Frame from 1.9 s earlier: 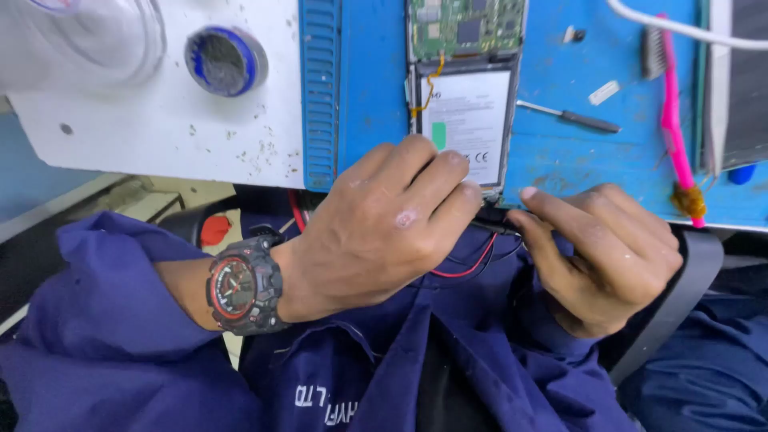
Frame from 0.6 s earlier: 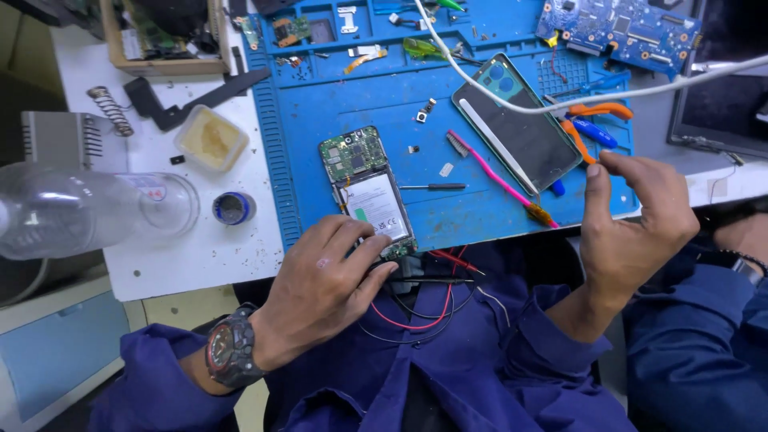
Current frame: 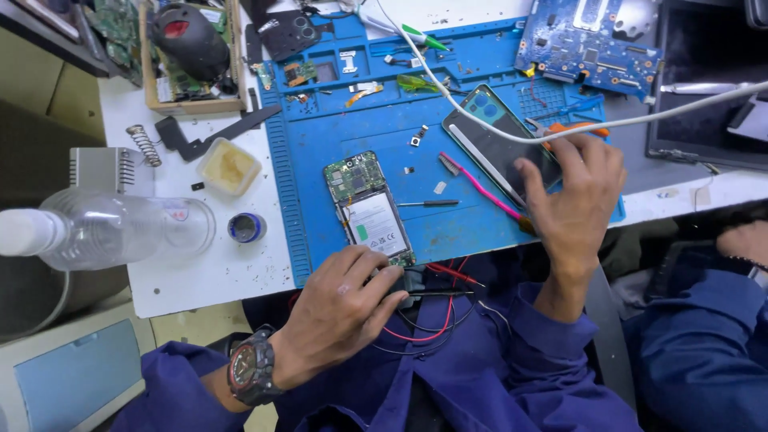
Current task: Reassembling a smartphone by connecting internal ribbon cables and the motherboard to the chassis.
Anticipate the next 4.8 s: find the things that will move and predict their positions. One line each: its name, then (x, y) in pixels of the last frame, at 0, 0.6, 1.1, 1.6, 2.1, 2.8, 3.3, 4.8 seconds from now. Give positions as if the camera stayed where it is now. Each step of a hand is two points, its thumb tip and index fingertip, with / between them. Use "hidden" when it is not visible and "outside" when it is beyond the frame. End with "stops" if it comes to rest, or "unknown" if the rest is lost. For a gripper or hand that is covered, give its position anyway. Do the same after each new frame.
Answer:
opened smartphone with exposed battery and circuit board: (368, 212) (363, 209) (353, 204) (353, 198) (357, 202) stops
curved metal tweezers: (485, 161) (479, 161) (511, 221) (493, 247) (457, 236) (467, 246) (469, 248) (454, 239)
left hand: (405, 295)/(397, 276) (393, 271)/(381, 264) (384, 252)/(375, 268) (373, 234)/(371, 252) (378, 240)/(368, 259) (380, 240)/(371, 253) (384, 244)/(376, 257) (388, 247)/(378, 261)
right hand: (519, 160)/(544, 142) (492, 177)/(504, 181) (522, 224)/(541, 234) (508, 277)/(488, 242) (465, 271)/(448, 243) (489, 286)/(452, 259) (479, 291)/(448, 261) (457, 285)/(441, 254)

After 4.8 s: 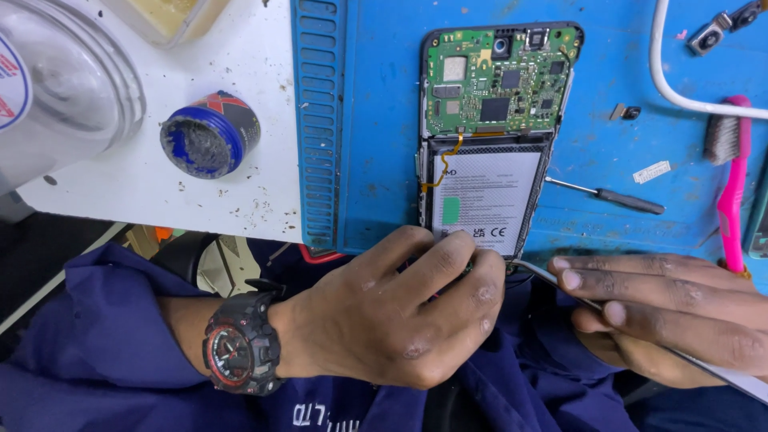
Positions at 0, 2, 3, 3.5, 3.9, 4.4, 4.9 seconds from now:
opened smartphone with exposed battery and circuit board: (490, 146) (484, 179) (469, 185) (471, 186) (478, 183) (480, 191) (484, 186)
curved metal tweezers: (654, 340) (591, 397) (579, 400) (574, 401) (644, 396) outside (527, 385)
left hand: (512, 289)/(476, 292) (460, 278)/(438, 305) (456, 277)/(438, 291) (453, 269)/(445, 289) (452, 269)/(440, 299) (452, 320)/(428, 308) (454, 326)/(445, 296)
right hand: (575, 345)/(593, 314) (571, 362)/(572, 335) (518, 335)/(535, 365) outside (678, 422)/(612, 371) (535, 384)/(535, 360) (522, 332)/(503, 309)

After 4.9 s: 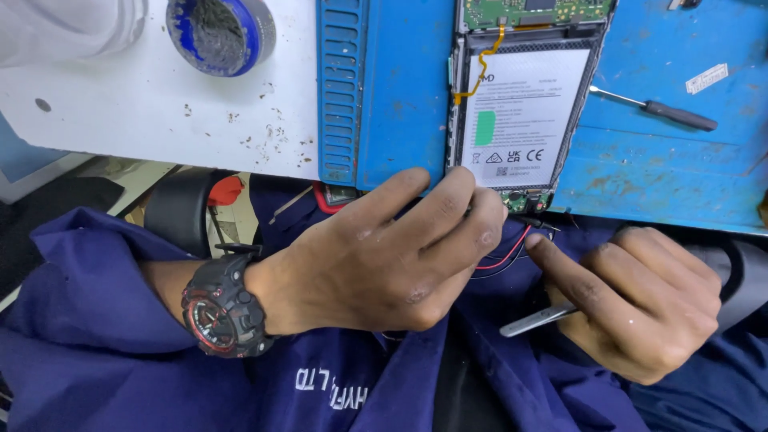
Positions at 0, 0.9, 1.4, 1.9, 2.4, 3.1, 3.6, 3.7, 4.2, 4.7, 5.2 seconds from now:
opened smartphone with exposed battery and circuit board: (526, 77) (529, 70) (521, 72) (534, 69) (530, 69) (576, 70) (571, 75) (573, 79) (530, 84) (451, 75) (436, 86)
curved metal tweezers: (564, 312) (542, 273) (541, 276) (545, 277) (551, 271) (678, 307) (677, 292) (678, 294) (619, 354) hidden hidden
left hand: (491, 237)/(478, 214) (473, 207)/(464, 212) (472, 239)/(473, 198) (477, 220)/(494, 188) (493, 253)/(484, 203) (547, 333)/(575, 303) (571, 331)/(519, 334) (568, 352)/(535, 329) (483, 354)/(492, 357) (346, 308)/(400, 355) (390, 312)/(423, 366)
right hand: (558, 257)/(535, 238) (605, 241)/(531, 193) (593, 237)/(527, 198) (584, 232)/(537, 198) (583, 234)/(537, 197) (649, 254)/(672, 236) (658, 232)/(671, 220) (668, 241)/(681, 223) (569, 283)/(638, 280) (623, 240)/(558, 279) (557, 241)/(498, 302)

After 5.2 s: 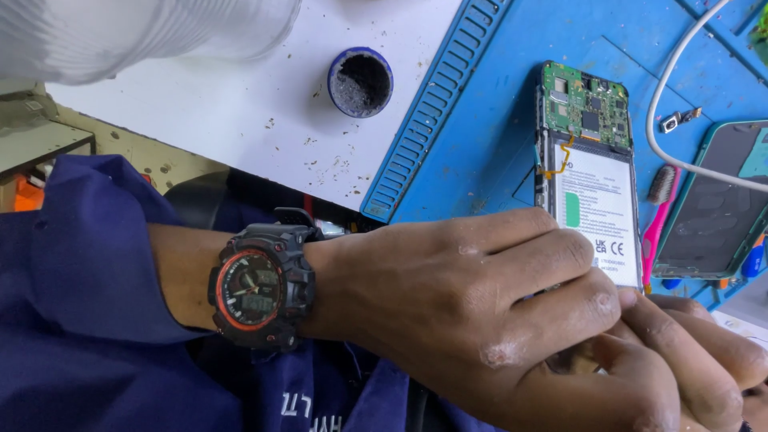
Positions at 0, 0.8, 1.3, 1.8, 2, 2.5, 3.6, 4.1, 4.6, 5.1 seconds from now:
opened smartphone with exposed battery and circuit board: (588, 182) (615, 184) (595, 172) (571, 159) (558, 159) (561, 158) (556, 159) (549, 162) (559, 162) (547, 162)
curved metal tweezers: hidden (628, 352) (580, 326) (568, 310) (559, 307) (559, 298) (549, 305) (541, 302) (555, 311) (569, 319)
left hand: (616, 307)/(598, 347) (674, 319)/(648, 320) (598, 283)/(591, 289) (574, 249)/(559, 250) (566, 276)/(533, 269) (558, 268)/(546, 245) (546, 265)/(549, 233) (539, 253)/(547, 233) (545, 265)/(542, 237) (546, 263)/(547, 245)
right hand: (623, 285)/(572, 322) (592, 312)/(630, 297) (588, 282)/(573, 274) (559, 264)/(557, 260) (569, 277)/(551, 256) (550, 270)/(545, 249) (558, 284)/(544, 261) (541, 286)/(538, 258) (552, 283)/(549, 265) (547, 300)/(560, 272)

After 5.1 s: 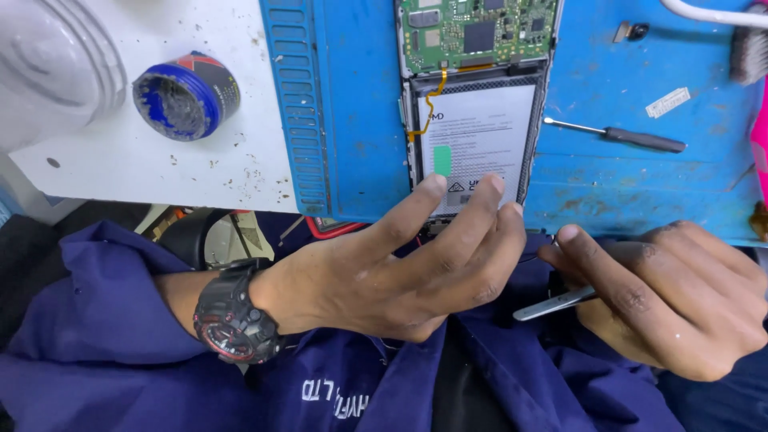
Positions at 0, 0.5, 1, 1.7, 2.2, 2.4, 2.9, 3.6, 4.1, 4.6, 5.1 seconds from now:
opened smartphone with exposed battery and circuit board: (475, 96) (475, 92) (438, 106) (417, 119) (430, 111) (438, 111) (440, 111) (446, 109) (438, 112) (439, 110) (465, 87)
curved metal tweezers: (582, 295) (528, 285) (706, 387) (696, 328) (649, 309) (657, 298) (643, 285) (644, 291) (752, 383) (712, 124) (711, 123)
left hand: (500, 238)/(503, 211) (464, 251)/(462, 224) (464, 234)/(443, 223) (451, 232)/(432, 253) (460, 247)/(438, 246) (464, 247)/(447, 242) (466, 246)/(447, 242) (457, 253)/(452, 239) (474, 295)/(453, 264) (456, 233)/(450, 235) (432, 225)/(514, 176)
right hand: (555, 270)/(562, 234) (546, 257)/(507, 228) (639, 360)/(629, 304) (633, 331)/(650, 292) (570, 295)/(559, 271) (590, 303)/(559, 263) (562, 275)/(557, 253) (558, 282)/(557, 260) (658, 320)/(653, 306) (731, 168)/(714, 142) (440, 254)/(472, 221)

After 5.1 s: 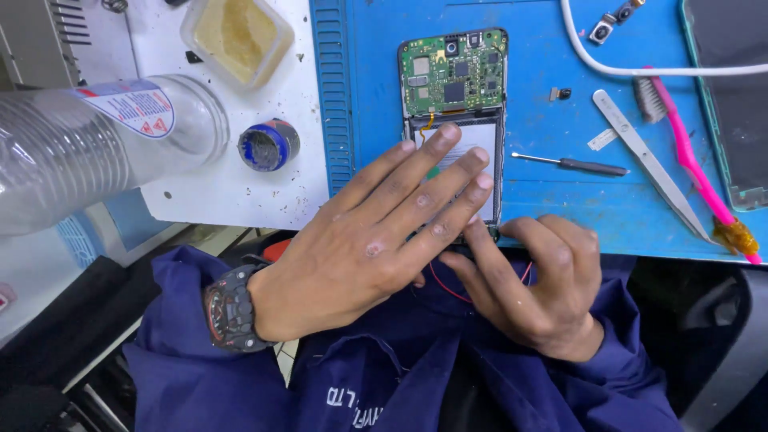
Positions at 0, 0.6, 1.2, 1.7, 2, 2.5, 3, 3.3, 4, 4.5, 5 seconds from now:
opened smartphone with exposed battery and circuit board: (456, 130) (456, 120) (457, 117) (457, 122) (457, 121) (457, 120) (462, 123) (456, 123) (458, 136) (456, 154) hidden
left hand: (438, 220)/(488, 179) (482, 202)/(510, 154) (483, 203)/(504, 168) (475, 204)/(489, 174) (480, 207)/(488, 178) (481, 203)/(480, 175) (490, 215)/(478, 168) (474, 194)/(470, 171) (460, 159)/(456, 151) (451, 152)/(444, 150) (472, 203)/(459, 190)
right hand: (449, 253)/(471, 224) (470, 236)/(477, 227) (486, 226)/(493, 229) (487, 235)/(498, 239) (487, 227)/(485, 230) (486, 234)/(488, 237) (479, 250)/(501, 237) (478, 235)/(493, 231) (482, 233)/(491, 230) (487, 228)/(491, 241) (474, 238)/(493, 235)

